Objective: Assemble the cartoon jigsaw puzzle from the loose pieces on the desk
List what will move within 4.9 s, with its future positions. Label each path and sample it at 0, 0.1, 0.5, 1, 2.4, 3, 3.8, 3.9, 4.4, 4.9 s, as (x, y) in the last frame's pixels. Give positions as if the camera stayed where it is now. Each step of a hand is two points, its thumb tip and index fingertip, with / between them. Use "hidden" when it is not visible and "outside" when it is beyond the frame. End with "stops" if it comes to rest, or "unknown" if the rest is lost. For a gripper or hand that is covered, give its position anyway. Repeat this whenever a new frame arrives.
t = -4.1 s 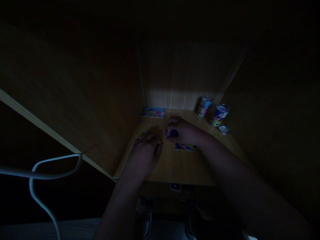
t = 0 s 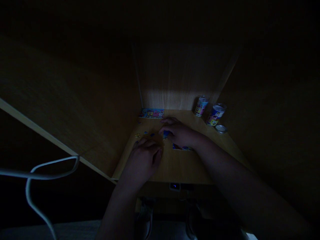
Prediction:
left hand: (160, 151)/(162, 155) (162, 152)/(164, 154) (162, 153)/(162, 156) (165, 151)/(163, 159) (167, 151)/(165, 158) (167, 151)/(166, 155) (167, 150)/(166, 152) (167, 151)/(165, 152) (167, 151)/(166, 150) (169, 153)/(166, 157)
right hand: (169, 135)/(159, 135) (170, 134)/(163, 137) (169, 137)/(166, 143) (172, 136)/(169, 142) (172, 136)/(167, 142) (171, 135)/(166, 141) stops

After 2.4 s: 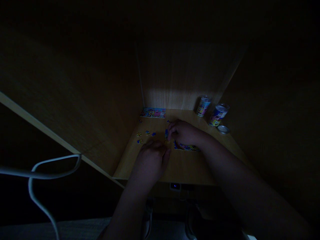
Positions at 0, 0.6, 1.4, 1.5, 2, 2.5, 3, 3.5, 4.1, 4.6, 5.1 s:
yellow and blue puzzle piece: (140, 141) (140, 141) (140, 141) (140, 141) (140, 141) (140, 141) (140, 141) (146, 144) (154, 146) hidden hidden
left hand: (168, 151)/(166, 158) (169, 151)/(168, 154) (168, 150)/(167, 151) (168, 150)/(167, 151) (168, 150)/(167, 150) (170, 153)/(168, 156) (180, 162)/(176, 167) (141, 153)/(147, 146) (147, 147)/(152, 146) (154, 147)/(154, 148) (158, 148)/(157, 145)
right hand: (174, 135)/(169, 142) (173, 135)/(167, 141) (172, 135)/(166, 141) (172, 135)/(166, 140) (172, 135)/(166, 140) (173, 134)/(166, 139) (176, 124)/(171, 128) (181, 123)/(176, 125) (180, 123)/(175, 125) (180, 124)/(175, 126) (179, 124)/(173, 127)

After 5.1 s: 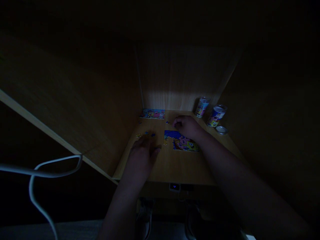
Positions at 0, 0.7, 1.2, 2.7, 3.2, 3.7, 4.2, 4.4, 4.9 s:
left hand: (157, 148)/(156, 146) (157, 149)/(161, 149) (156, 142)/(157, 139) (161, 147)/(162, 142) (162, 147)/(164, 142) (159, 145)/(161, 139) (160, 147)/(163, 145) (160, 147)/(163, 147) (161, 149)/(164, 148)
right hand: (178, 125)/(172, 128) (167, 134)/(163, 136) (159, 142)/(164, 144) (162, 142)/(163, 144) (162, 145)/(163, 145) (162, 140)/(162, 143) (163, 143)/(167, 145) (164, 143)/(168, 145) (165, 143)/(170, 145)

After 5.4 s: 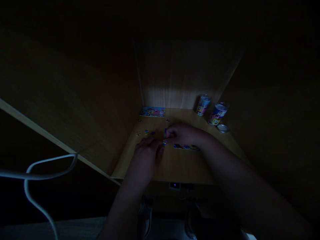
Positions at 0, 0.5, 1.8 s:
left hand: (162, 147)/(164, 146) (166, 150)/(170, 148) (163, 152)/(170, 150)

